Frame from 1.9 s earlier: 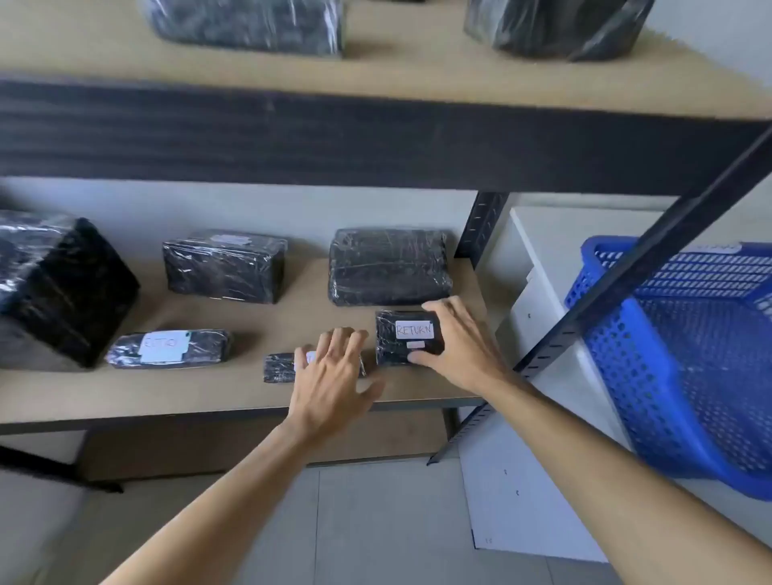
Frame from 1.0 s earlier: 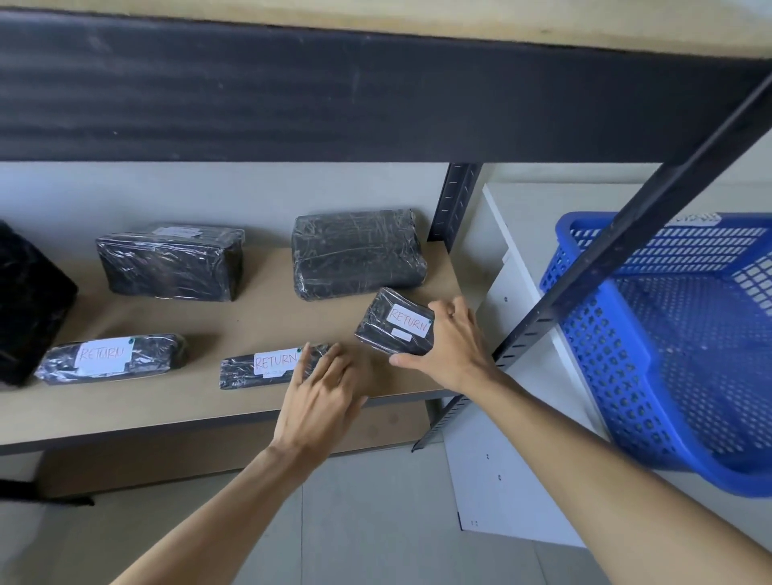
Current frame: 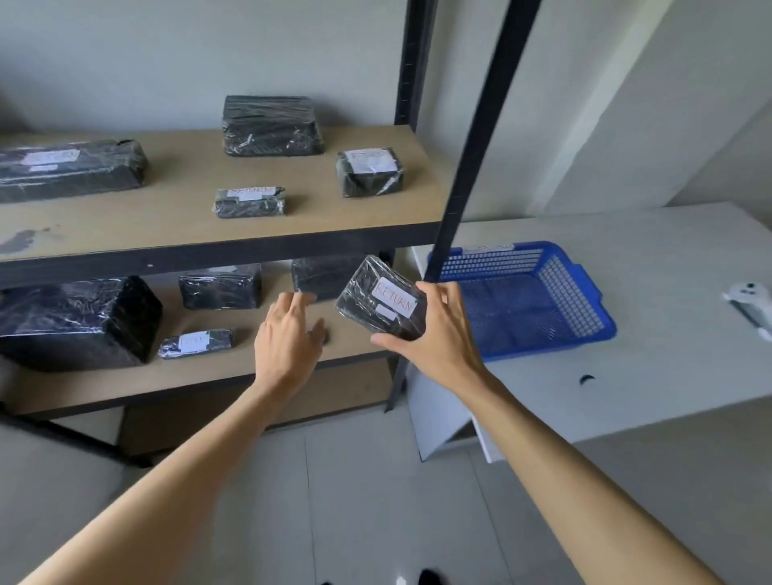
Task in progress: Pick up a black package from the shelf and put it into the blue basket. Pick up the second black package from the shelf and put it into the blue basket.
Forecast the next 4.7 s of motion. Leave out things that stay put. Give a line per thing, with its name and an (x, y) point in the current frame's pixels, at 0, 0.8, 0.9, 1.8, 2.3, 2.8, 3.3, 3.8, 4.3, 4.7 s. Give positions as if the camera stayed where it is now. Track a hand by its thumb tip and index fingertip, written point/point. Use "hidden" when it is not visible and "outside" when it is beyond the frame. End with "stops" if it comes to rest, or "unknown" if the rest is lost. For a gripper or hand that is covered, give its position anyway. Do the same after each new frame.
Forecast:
flat wide black package with RETURN label: (386, 300) (522, 277) (514, 283) stops
slim black package with RETURN label: (289, 342) (289, 342) (289, 342) (289, 342) (289, 342) (289, 342) (289, 342) (296, 336) (332, 316) (429, 306)
left hand: (320, 323)/(311, 302) (477, 304)/(470, 284) (472, 308)/(463, 285) (459, 318)/(454, 291) (446, 311)/(439, 293) (278, 354)/(271, 336) (259, 367)/(247, 347) (268, 367)/(256, 346) (297, 339)/(278, 309) (379, 326)/(364, 292)
right hand: (372, 339)/(417, 286) (525, 304)/(540, 267) (520, 308)/(530, 271) (506, 303)/(498, 276) (498, 284)/(498, 275) (341, 351)/(339, 342) (291, 355)/(292, 332) (300, 348)/(303, 326) (334, 331)/(348, 308) (430, 324)/(442, 295)

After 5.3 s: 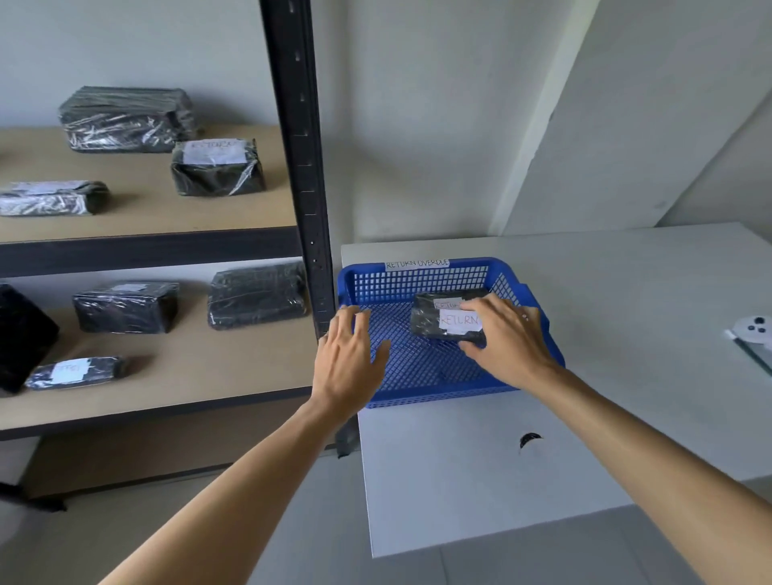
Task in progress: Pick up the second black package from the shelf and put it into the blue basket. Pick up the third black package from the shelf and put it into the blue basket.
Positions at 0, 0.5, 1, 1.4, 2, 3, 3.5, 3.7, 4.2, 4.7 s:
slim black package with RETURN label: (455, 322) (467, 342) stops
long black package with green-dotted RETURN label: (75, 372) (75, 372) (75, 372) (75, 372) (75, 372) (75, 372) (70, 373) (65, 366) (81, 344) (171, 344)
left hand: (386, 340)/(366, 314) (390, 347)/(366, 316) (391, 349)/(367, 316) (386, 349)/(365, 310) (248, 339)/(239, 312) (1, 410)/outside (34, 407)/(8, 381) (18, 396)/outside (17, 363)/(2, 326) (102, 374)/(88, 324)
right hand: (461, 344)/(466, 306) (464, 365)/(467, 325) (462, 361)/(465, 327) (460, 365)/(462, 325) (325, 317)/(323, 296) (64, 390)/(77, 362) (76, 387)/(86, 358) (73, 382)/(84, 352) (93, 366)/(106, 328) (184, 374)/(203, 321)

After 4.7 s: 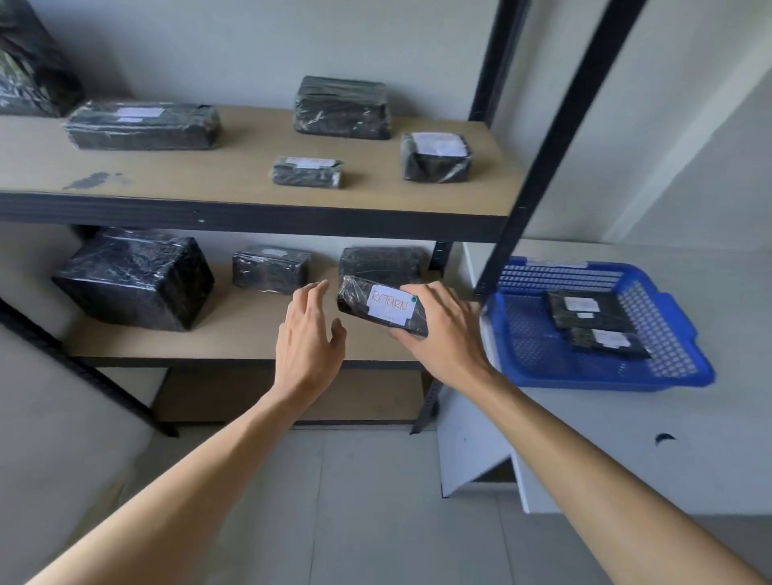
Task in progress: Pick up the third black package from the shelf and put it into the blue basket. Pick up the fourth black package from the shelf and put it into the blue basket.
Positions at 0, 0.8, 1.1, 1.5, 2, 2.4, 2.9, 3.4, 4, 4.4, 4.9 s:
long black package with green-dotted RETURN label: (386, 305) (601, 332) (605, 354) (609, 366) (619, 367) stops
left hand: (333, 322)/(324, 280) (535, 331)/(518, 305) (543, 335)/(518, 315) (540, 336)/(518, 313) (542, 335)/(518, 310) (544, 336)/(521, 309) (544, 337)/(520, 311) (537, 337)/(518, 312) (504, 273)/(491, 240) (337, 181)/(321, 144) (250, 181)/(225, 145)
right hand: (391, 331)/(407, 289) (611, 354)/(615, 319) (617, 377)/(610, 339) (603, 363)/(595, 338) (604, 363)/(603, 350) (593, 341)/(588, 322) (606, 364)/(606, 339) (596, 347)/(601, 334) (534, 271)/(534, 245) (392, 193)/(395, 169) (298, 182)/(311, 143)

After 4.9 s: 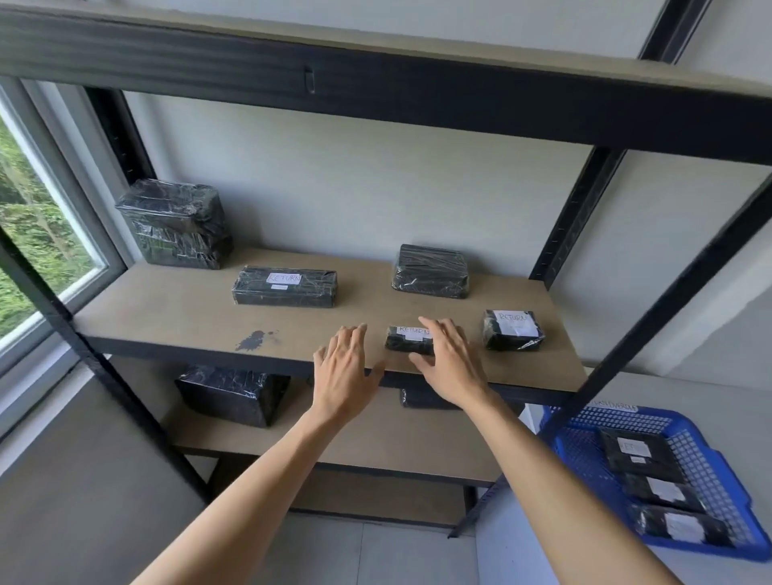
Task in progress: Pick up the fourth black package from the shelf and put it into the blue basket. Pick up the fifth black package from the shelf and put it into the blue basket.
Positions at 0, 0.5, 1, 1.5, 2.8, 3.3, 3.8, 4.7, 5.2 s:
small narrow black package with RETURN label: (414, 340) (415, 339) (443, 358) (585, 430) (570, 433) stops
left hand: (383, 360)/(363, 326) (378, 355)/(360, 330) (388, 362)/(380, 335) (511, 424)/(515, 401) (576, 477)/(567, 442) (580, 482)/(566, 442) (592, 466)/(581, 439) (451, 404)/(427, 371) (290, 332)/(272, 301)
right hand: (413, 355)/(423, 322) (409, 345)/(417, 326) (438, 365)/(449, 345) (579, 441)/(589, 418) (564, 443)/(573, 422) (567, 441)/(574, 421) (598, 435)/(601, 422) (503, 403)/(500, 382) (337, 334)/(340, 316)

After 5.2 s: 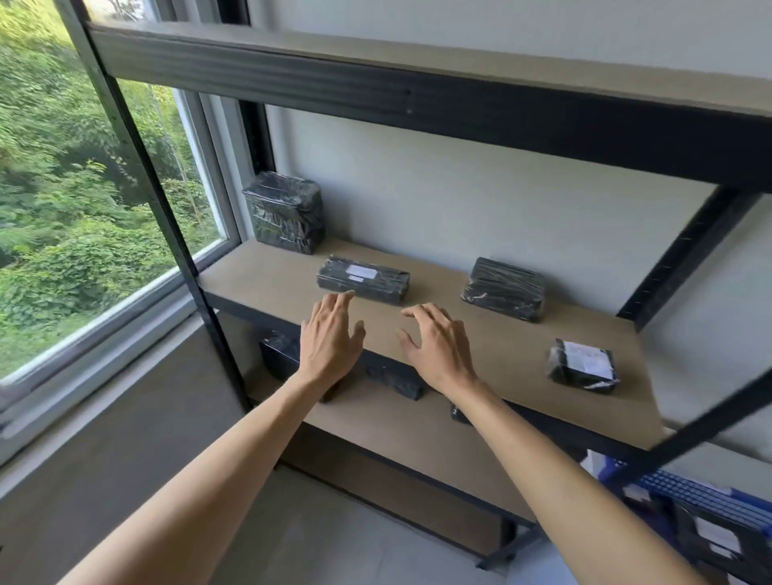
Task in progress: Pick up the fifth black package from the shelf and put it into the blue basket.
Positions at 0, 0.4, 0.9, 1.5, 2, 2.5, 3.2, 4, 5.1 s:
long thick black package with RETURN label: (363, 279) (363, 279) (358, 280) (391, 288) (512, 400) outside (756, 560) (687, 534) (659, 550)
left hand: (360, 321)/(349, 290) (335, 289)/(326, 265) (342, 274)/(312, 251) (349, 289)/(339, 263) (437, 395)/(435, 341) (635, 574)/(624, 496) (671, 565)/(649, 513) (636, 568)/(634, 517) (630, 539)/(631, 509)
right hand: (401, 332)/(407, 316) (365, 300)/(374, 277) (357, 293)/(373, 261) (379, 307)/(411, 273) (490, 435)/(550, 398) outside outside (685, 551)/(712, 542) (661, 545)/(662, 536)

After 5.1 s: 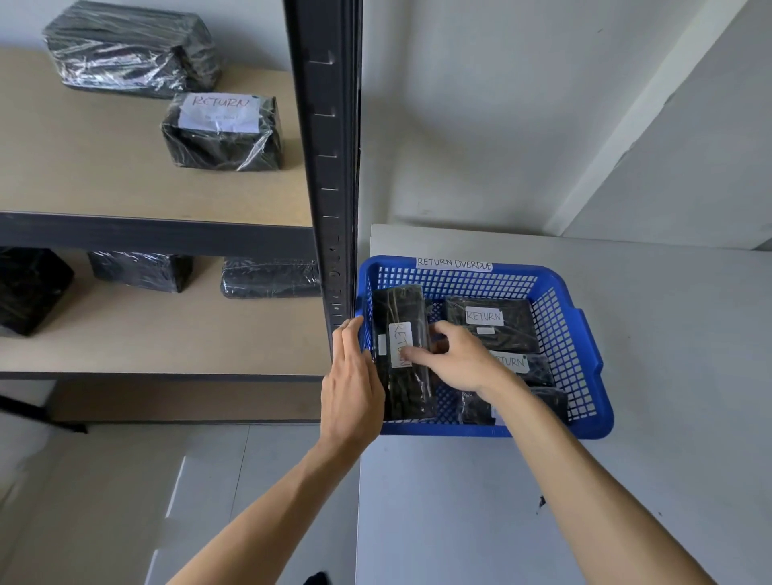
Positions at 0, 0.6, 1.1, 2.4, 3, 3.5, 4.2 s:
small narrow black package with RETURN label: (403, 308) (403, 308) (403, 308) (404, 304) (476, 309) (478, 339) hidden
long thick black package with RETURN label: (403, 352) (432, 364) (419, 366) (414, 373) stops
right hand: (400, 346)/(416, 336) (426, 336)/(444, 350) (425, 340)/(440, 338) (401, 300)/(419, 301) (480, 299)/(495, 317) (479, 334)/(495, 325) (405, 353)/(429, 370)

